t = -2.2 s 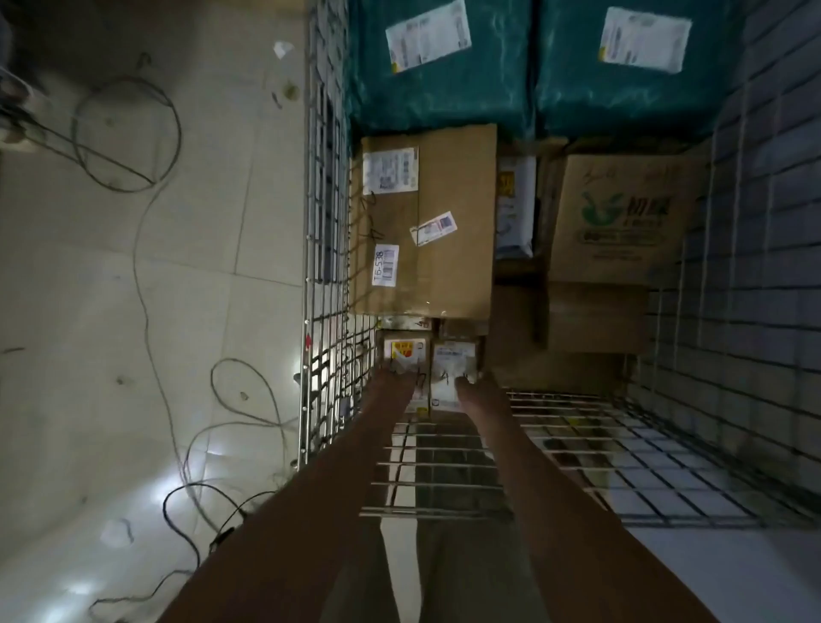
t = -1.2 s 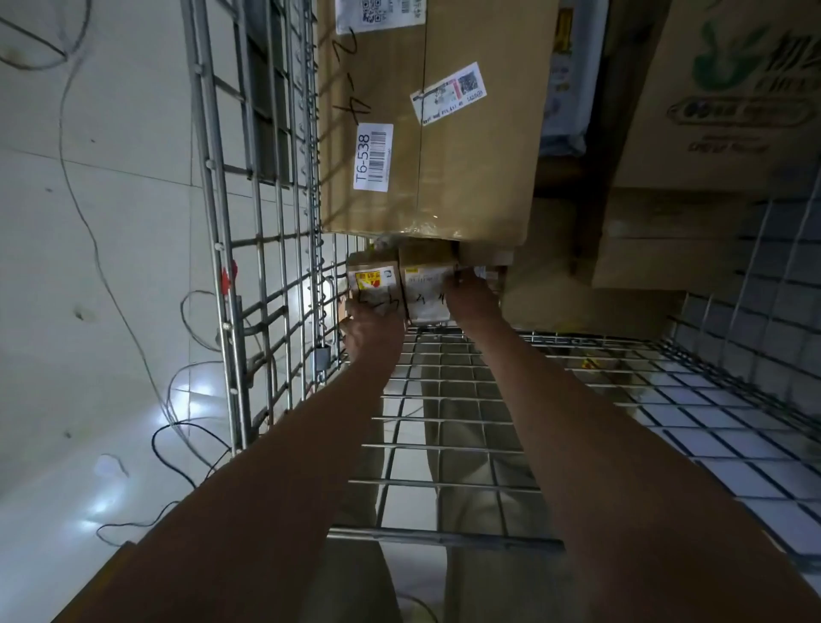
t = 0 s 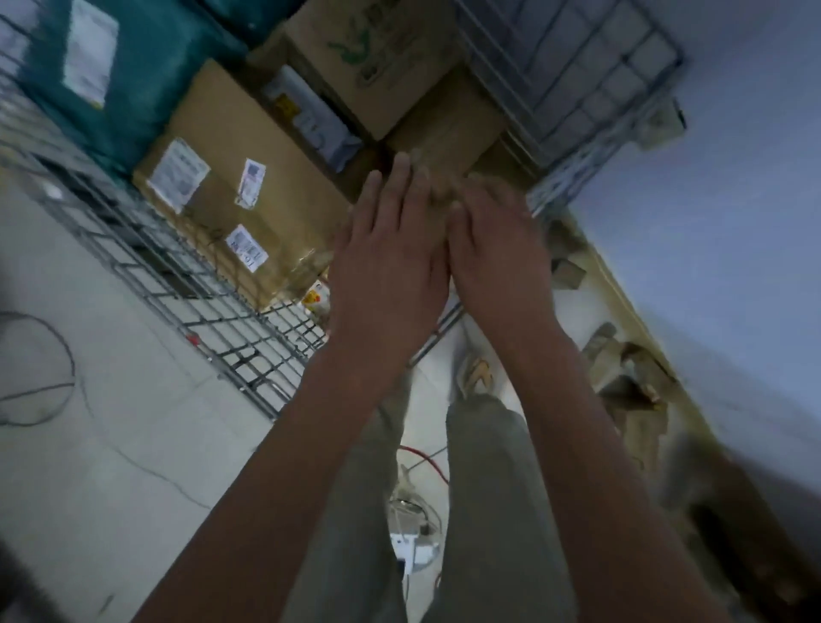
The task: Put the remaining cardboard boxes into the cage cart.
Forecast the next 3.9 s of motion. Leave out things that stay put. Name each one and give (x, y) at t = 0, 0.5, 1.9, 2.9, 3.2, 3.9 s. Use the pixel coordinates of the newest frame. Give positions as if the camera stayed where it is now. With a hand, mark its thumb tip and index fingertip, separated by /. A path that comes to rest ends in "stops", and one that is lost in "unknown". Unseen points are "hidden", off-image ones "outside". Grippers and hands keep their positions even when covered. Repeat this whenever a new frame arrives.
small box with white label and red stamp: hidden (682, 317) (609, 335) (427, 323) (352, 289) (313, 306)
small box with white label marked 4-2: hidden (713, 395) (617, 364) (562, 288) (448, 242) (346, 279)
left hand: (438, 229)/(415, 173) (659, 427)/(654, 384) (587, 356)/(591, 319) (459, 324)/(415, 294) (381, 275)/(359, 279) (315, 308)/(312, 317)
right hand: (467, 205)/(460, 181) (673, 434)/(678, 422) (616, 376)/(613, 376) (593, 348)/(595, 270) (480, 229)/(476, 221) (349, 273)/(356, 276)

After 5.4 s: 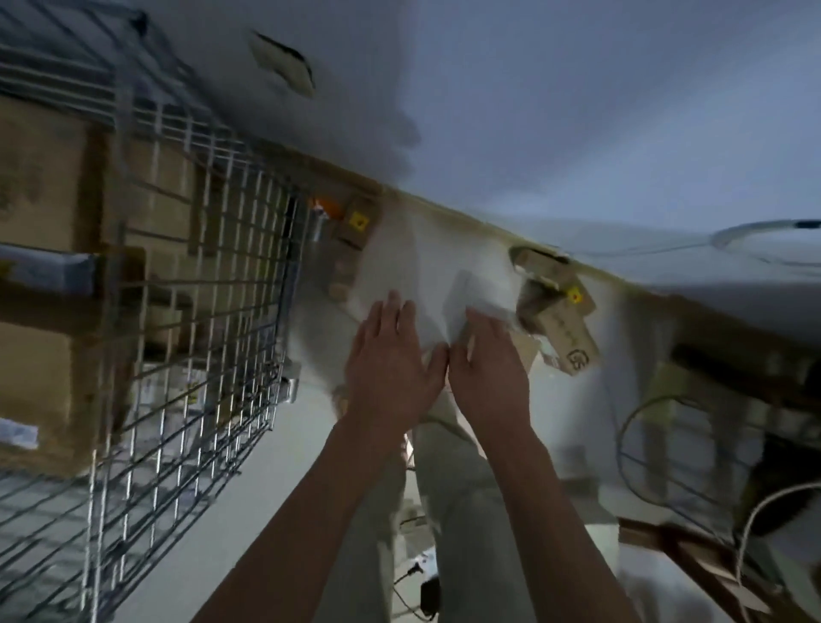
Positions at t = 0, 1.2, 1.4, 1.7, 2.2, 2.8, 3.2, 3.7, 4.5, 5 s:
small taped box with black-and-white letter sticker: (340, 272) (335, 282) (356, 301) (373, 323) (327, 361) outside outside outside (9, 467) (115, 407)
small brown box with yellow fragile sticker: (358, 221) (398, 280) (430, 306) (439, 304) (390, 367) outside outside outside (59, 493) (171, 411)
left hand: (441, 340)/(406, 301) (351, 292)/(331, 291) (370, 314)/(352, 310) (382, 334)/(368, 330) (335, 396)/(321, 373) outside outside outside outside (102, 434)/(86, 415)
right hand: (459, 341)/(466, 309) (400, 271)/(410, 264) (433, 317)/(456, 292) (427, 317)/(458, 294) (426, 322)/(387, 344) outside outside outside (49, 480)/(107, 479) (161, 405)/(190, 405)

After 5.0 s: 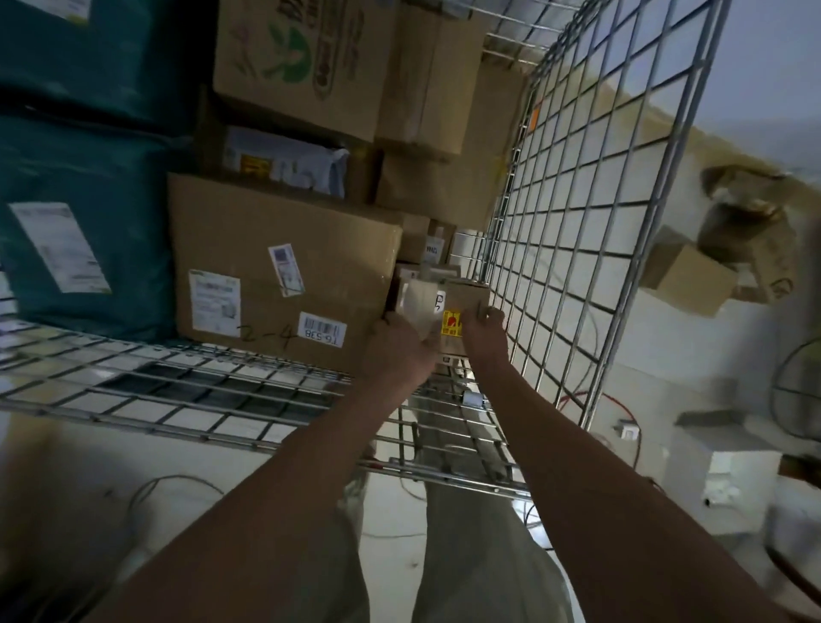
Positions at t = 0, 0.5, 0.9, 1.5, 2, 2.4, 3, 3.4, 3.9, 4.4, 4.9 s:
small box with white and orange label marked 3-2: (744, 188) (744, 188) (744, 188) (744, 188) (744, 188) (744, 188) (756, 197) outside outside outside (478, 246)
small brown box with yellow fragile sticker: (771, 222) (771, 222) (771, 222) (771, 222) (771, 222) (771, 222) (759, 228) outside outside outside (477, 156)
left hand: (431, 332)/(390, 317) (438, 351)/(408, 320) (530, 348)/(505, 269) outside outside (807, 241)/(814, 211) (749, 214)/(769, 187) outside outside outside (488, 241)/(471, 258)
right hand: (469, 308)/(478, 312) (469, 332)/(490, 317) (559, 369)/(557, 304) outside outside outside (752, 240)/(785, 231) outside outside outside (506, 131)/(503, 126)

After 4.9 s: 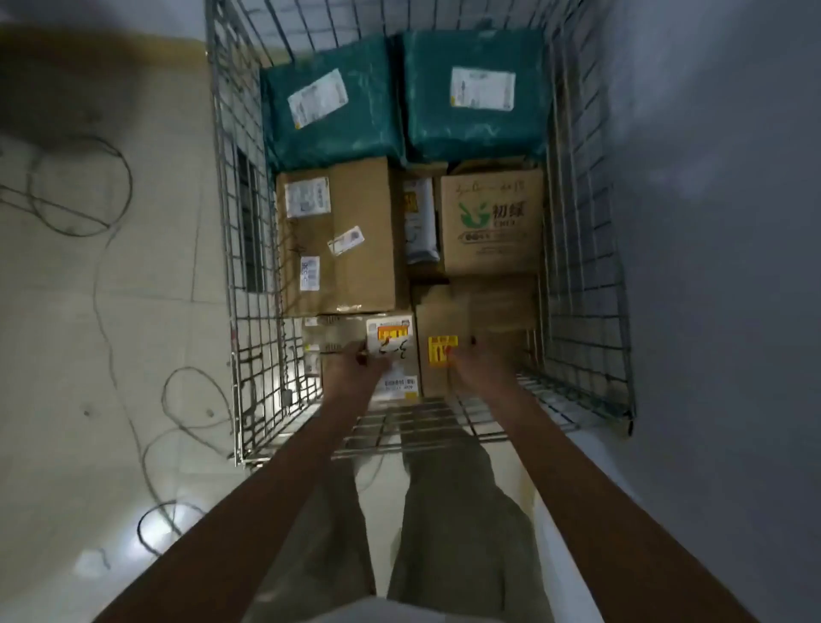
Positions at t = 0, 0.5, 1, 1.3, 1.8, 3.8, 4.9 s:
plain brown cardboard box: hidden hidden hidden hidden hidden (430, 602) (282, 267)
left hand: (394, 359)/(383, 355) (407, 365)/(394, 353) (421, 367)/(399, 376) (419, 385)/(405, 377) (436, 378)/(429, 364) (468, 611)/(447, 584) (143, 182)/(168, 176)
right hand: (452, 350)/(457, 348) (437, 351)/(443, 353) (434, 360)/(441, 362) (414, 358)/(433, 367) (453, 378)/(463, 367) outside (259, 315)/(295, 318)

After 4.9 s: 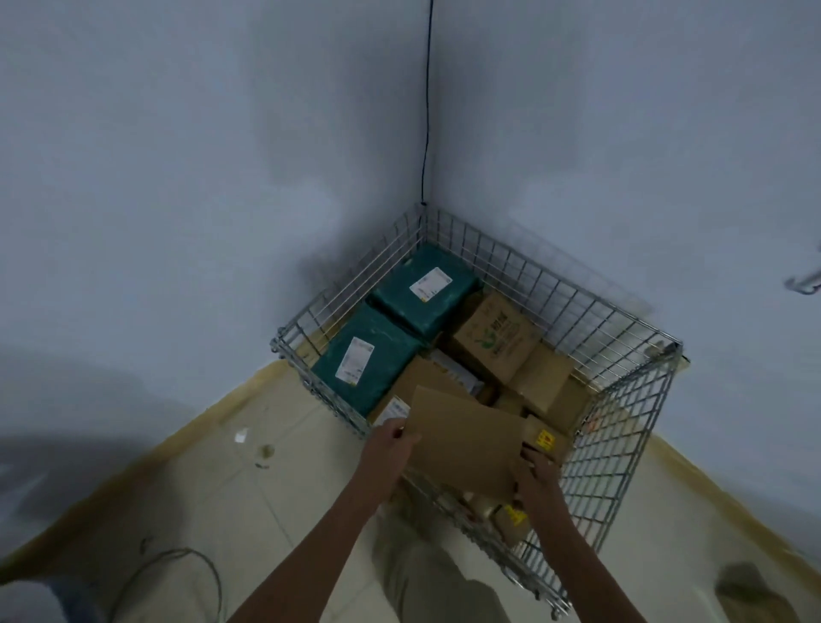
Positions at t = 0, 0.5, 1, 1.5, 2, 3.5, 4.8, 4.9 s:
plain brown cardboard box: (464, 441) (384, 393) (357, 372) stops
SF cardboard box with handwriting: (757, 599) (757, 599) (757, 599) (757, 599) (757, 599) outside (810, 579) (759, 566)
left hand: (415, 435)/(416, 425) (354, 344)/(349, 353) (325, 332)/(312, 340) (395, 417)/(398, 401) outside outside/(803, 613) outside outside/(746, 577)
right hand: (512, 450)/(516, 445) (411, 388)/(416, 391) (362, 372)/(365, 380) (399, 453)/(422, 462) outside outside outside outside

